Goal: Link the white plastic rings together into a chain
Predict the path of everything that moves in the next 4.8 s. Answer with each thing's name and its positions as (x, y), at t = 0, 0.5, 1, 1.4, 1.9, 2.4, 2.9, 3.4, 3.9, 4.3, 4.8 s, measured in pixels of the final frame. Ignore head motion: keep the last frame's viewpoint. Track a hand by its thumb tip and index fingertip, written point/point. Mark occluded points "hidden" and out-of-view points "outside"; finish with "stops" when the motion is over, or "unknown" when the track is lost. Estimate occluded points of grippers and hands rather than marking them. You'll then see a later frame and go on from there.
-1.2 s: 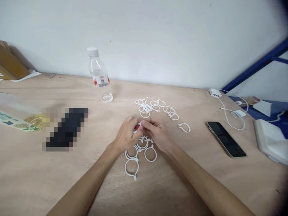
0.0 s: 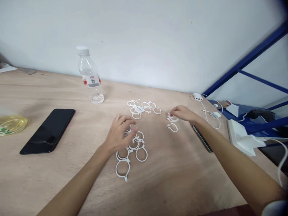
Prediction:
white plastic ring: (173, 119) (169, 119) (169, 119) (169, 119) (169, 119) (169, 119) (169, 119) (169, 119) (169, 119) (169, 120) (140, 129)
white plastic ring: (171, 116) (168, 112) (134, 125) (135, 126) (133, 129) hidden hidden hidden hidden hidden hidden
white plastic ring: hidden hidden hidden hidden hidden (140, 109) (134, 119) (137, 127) (135, 130) hidden hidden
left hand: (136, 128)/(137, 125) (135, 126)/(136, 125) (139, 131)/(136, 118) (136, 129)/(139, 121) (135, 126)/(130, 134) (138, 132)/(140, 128) (137, 126)/(133, 115) (139, 131)/(137, 123) (137, 130)/(136, 133) (138, 133)/(142, 129) (140, 134)/(139, 123)
right hand: (170, 113)/(171, 117) (165, 106)/(166, 108) (135, 121)/(140, 120) (137, 119)/(137, 127) (134, 123)/(136, 128) (140, 110)/(139, 108) (138, 117)/(139, 123) (142, 120)/(143, 131) (140, 125)/(134, 129) (172, 122)/(166, 119) (145, 129)/(142, 127)

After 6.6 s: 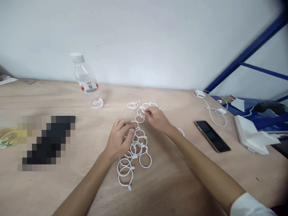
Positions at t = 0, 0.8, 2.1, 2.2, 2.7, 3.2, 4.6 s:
white plastic ring: (142, 111) (153, 118) (143, 128) (136, 128) (138, 129) (135, 134) hidden
white plastic ring: hidden (156, 114) (152, 121) (152, 121) (152, 121) (152, 121) (136, 131)
left hand: (133, 129)/(137, 129) (131, 125)/(134, 130) (137, 129)/(137, 128) (138, 132)/(138, 128) (136, 131)/(141, 127) (138, 134)/(137, 135) (139, 134)/(137, 131)
right hand: (146, 113)/(144, 114) (160, 111)/(163, 114) (149, 127)/(147, 131) (143, 126)/(139, 129) (139, 125)/(135, 133) (141, 126)/(134, 132) (137, 129)/(134, 127)

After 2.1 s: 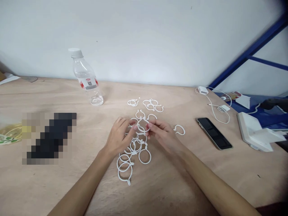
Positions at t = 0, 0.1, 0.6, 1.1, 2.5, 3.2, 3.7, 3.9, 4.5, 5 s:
white plastic ring: (143, 125) (136, 125) (138, 126) (135, 131) hidden hidden hidden hidden hidden hidden
white plastic ring: (152, 119) (152, 119) (152, 119) (152, 119) (136, 128) (136, 129) (142, 127) (142, 127) (142, 127) hidden
white plastic ring: (140, 115) (140, 115) (140, 115) (140, 115) (140, 115) (140, 115) (140, 115) (141, 118) (140, 114) (130, 124)
left hand: (136, 126)/(138, 125) (138, 129)/(138, 125) (136, 128)/(141, 124) (138, 131)/(138, 132) (139, 131)/(137, 128) (135, 130)/(135, 133) (139, 133)/(141, 127) (137, 129)/(139, 124) (132, 123)/(133, 119) (130, 125)/(131, 126)
right hand: (149, 124)/(147, 128) (142, 123)/(139, 126) (139, 122)/(134, 130) (140, 123)/(134, 129) (137, 126)/(134, 124) (136, 124)/(134, 124) (144, 114)/(145, 113) (147, 115)/(146, 118) (143, 113)/(142, 112) (132, 123)/(131, 129)

